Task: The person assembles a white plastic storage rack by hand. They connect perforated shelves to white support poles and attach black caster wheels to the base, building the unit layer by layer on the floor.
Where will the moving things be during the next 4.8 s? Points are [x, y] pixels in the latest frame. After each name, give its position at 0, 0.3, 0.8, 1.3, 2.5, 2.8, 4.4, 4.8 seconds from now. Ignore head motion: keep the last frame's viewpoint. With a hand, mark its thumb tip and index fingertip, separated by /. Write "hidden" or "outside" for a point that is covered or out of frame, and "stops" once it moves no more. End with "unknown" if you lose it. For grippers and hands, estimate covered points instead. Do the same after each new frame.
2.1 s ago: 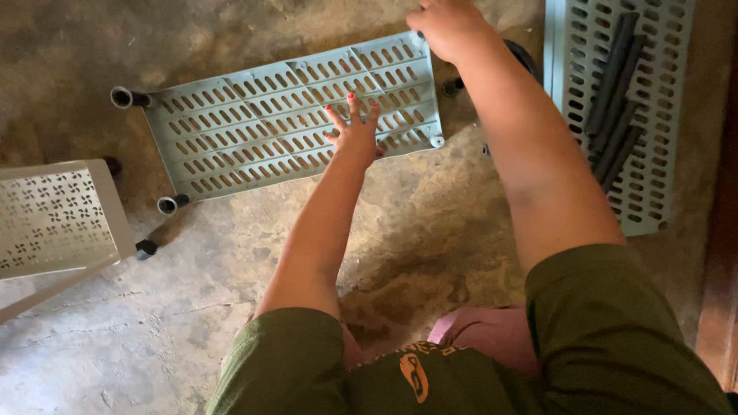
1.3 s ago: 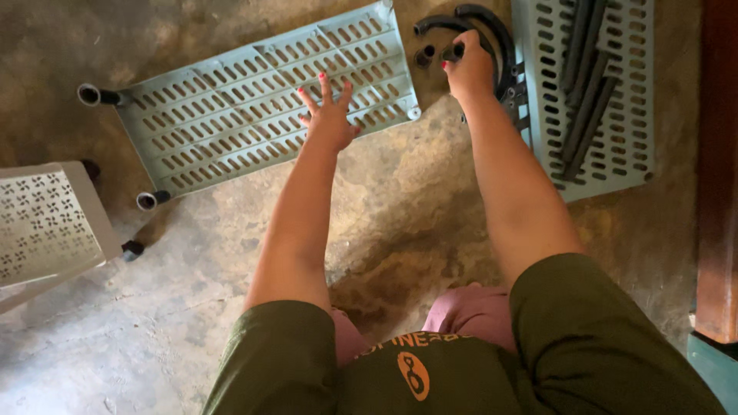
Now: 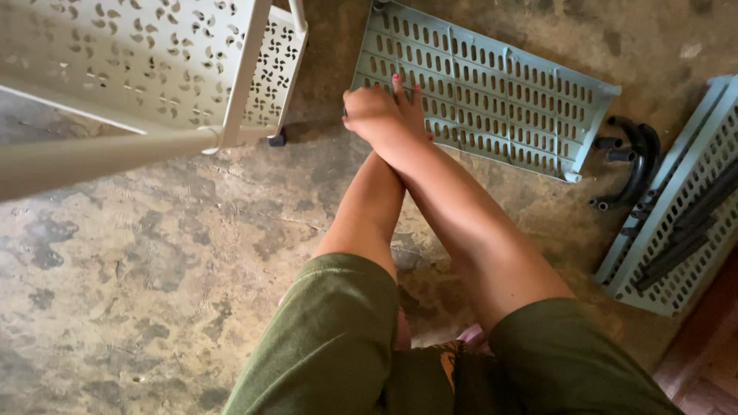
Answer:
short black tube connector: [448, 96] [473, 99] [508, 103] [586, 159] [580, 172] stops
short black tube connector: [378, 3] [378, 3] [378, 3] [378, 3] [378, 3] outside outside [641, 93]
left hand: [424, 140]/[416, 88] [427, 139]/[418, 89] [443, 128]/[430, 79] [460, 125]/[453, 76] [418, 125]/[418, 71] [433, 110]/[425, 71] [404, 133]/[404, 74] [416, 111]/[416, 36]
right hand: [347, 122]/[354, 110] [359, 113]/[355, 115] [471, 97]/[493, 84] [556, 153]/[575, 147] [399, 26]/[424, 2] [376, 21]/outside [420, 15]/[420, 9] [541, 91]/[557, 71]

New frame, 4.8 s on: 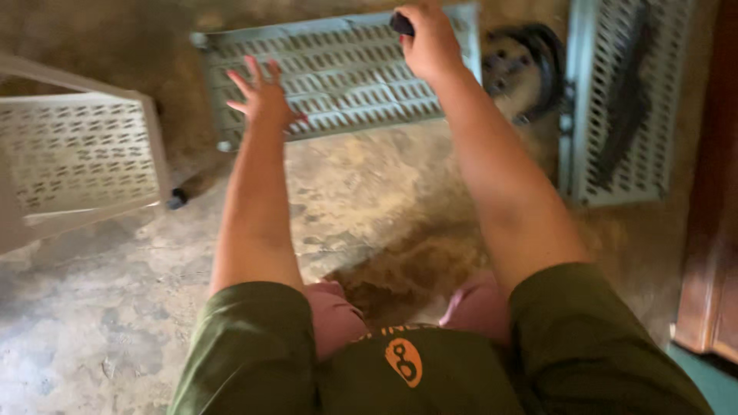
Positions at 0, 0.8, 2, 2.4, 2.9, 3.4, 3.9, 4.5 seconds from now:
short black tube connector: [401, 24] [520, 107] hidden hidden hidden hidden hidden hidden
left hand: [311, 122]/[270, 57] [378, 111]/[347, 61] [306, 227]/[231, 188] [175, 333]/[83, 315] outside outside outside [40, 298]/outside
right hand: [404, 39]/[404, 13] [491, 98]/[494, 81] [358, 165]/[355, 99] [251, 241]/[217, 188] [87, 322]/[21, 282] [78, 310]/[43, 260] [138, 336]/[136, 289] [193, 242]/[220, 203]

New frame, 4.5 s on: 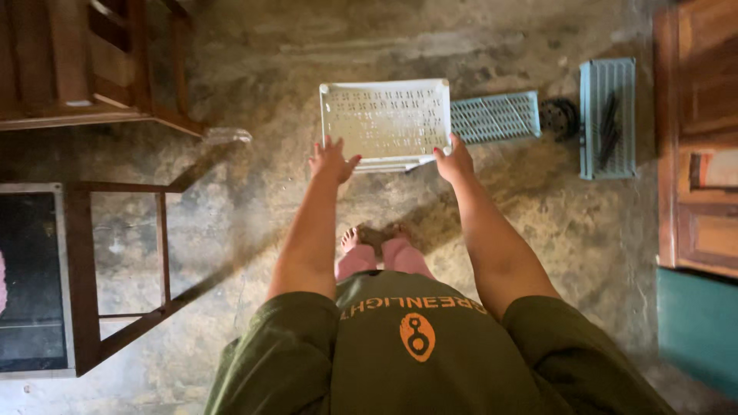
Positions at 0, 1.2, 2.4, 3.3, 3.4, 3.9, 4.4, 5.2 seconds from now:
white perforated shelf tray: [385, 120] [377, 48] [395, 84] [402, 67] [405, 47] [399, 62] [405, 54] [412, 54]
left hand: [361, 159]/[340, 137] [327, 119]/[326, 114] [328, 79]/[328, 85] [315, 56]/[331, 66] [315, 47]/[332, 56] [326, 65]/[334, 71] [323, 51]/[333, 68] [450, 49]/[444, 41]
right hand: [435, 151]/[452, 135] [353, 100]/[348, 96] [369, 76]/[374, 72] [368, 38]/[367, 24] [351, 36]/[345, 20] [337, 39]/[336, 35] [360, 25]/[352, 18] [444, 58]/[438, 61]

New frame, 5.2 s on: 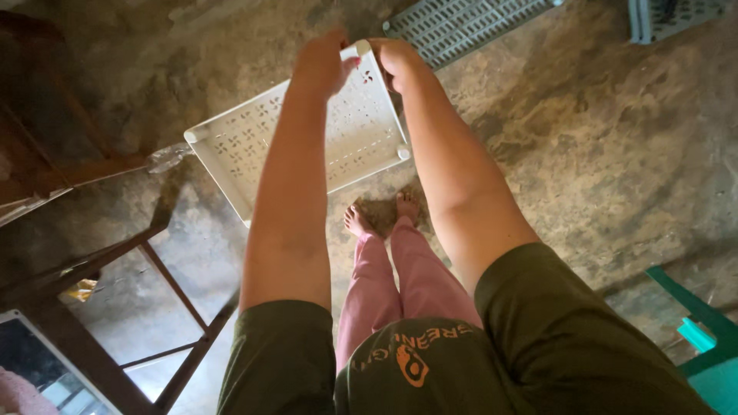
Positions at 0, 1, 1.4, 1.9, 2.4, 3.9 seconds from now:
white perforated shelf tray: [297, 136] [303, 106] [309, 105] [278, 128] [275, 154] [534, 96]
left hand: [358, 62]/[345, 46] [403, 146]/[407, 118] [402, 142]/[406, 121] [389, 150]/[391, 137] [199, 174]/[178, 169] [460, 58]/[462, 44]
right hand: [365, 42]/[358, 51] [387, 112]/[385, 112] [401, 98]/[394, 106] [368, 109]/[367, 92] [373, 128]/[366, 108] [519, 170]/[530, 159]

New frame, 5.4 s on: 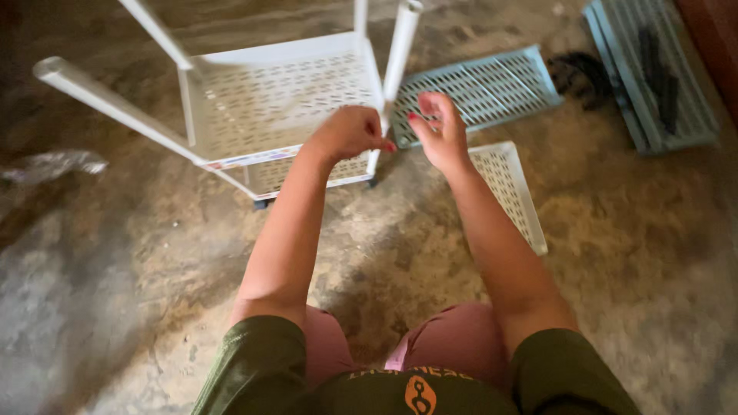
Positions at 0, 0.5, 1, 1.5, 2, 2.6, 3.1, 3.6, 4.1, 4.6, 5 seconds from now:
white support pole: [399, 52] [405, 43] [421, 49] [486, 156] [478, 179] hidden hidden hidden hidden hidden hidden
white support pole: [361, 18] [361, 18] [361, 18] [361, 18] [361, 18] outside [473, 56] [497, 175] hidden hidden hidden
white support pole: [118, 108] [118, 108] [118, 108] [118, 108] [118, 108] [118, 108] [118, 108] [118, 108] [118, 108] [118, 108] [234, 58]
left hand: [388, 151]/[376, 139] [349, 132]/[334, 129] [349, 133]/[338, 137] [355, 138]/[336, 147] [346, 117]/[330, 96] [350, 133]/[325, 80] [347, 128]/[323, 83] [347, 118]/[322, 89] [334, 123]/[304, 96] [323, 112]/[291, 94] [328, 111]/[297, 92]
right hand: [412, 121]/[424, 104] [359, 97]/[382, 83] [396, 65]/[392, 50] [479, 179]/[499, 169] [470, 186]/[481, 190] outside [482, 44]/[492, 46] [492, 195]/[510, 190] [493, 112]/[501, 113] [223, 162]/[231, 132] [200, 122]/[195, 110]

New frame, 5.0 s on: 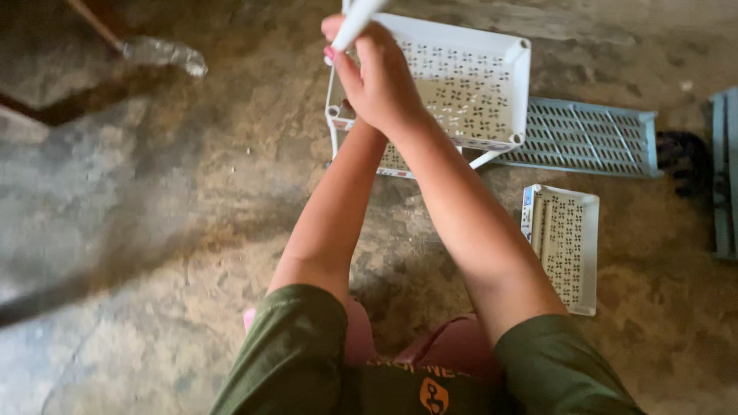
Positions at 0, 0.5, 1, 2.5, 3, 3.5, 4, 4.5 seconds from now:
white perforated shelf tray: [432, 83] [432, 83] [432, 83] [432, 83] [432, 83] [432, 83] [432, 83] [456, 90]
white support pole: [355, 23] [633, 167] [532, 238] hidden hidden hidden hidden hidden
white support pole: outside outside hidden hidden [635, 142] [540, 233] hidden hidden
left hand: [414, 105]/[391, 77] [449, 106]/[429, 71] [467, 115]/[453, 80] [429, 125]/[406, 68] [432, 104]/[412, 68] [442, 104]/[425, 67] [463, 113]/[449, 75] [488, 144]/[492, 132]
right hand: [339, 55]/[340, 41] [620, 164]/[631, 157] [527, 260]/[530, 242] unknown

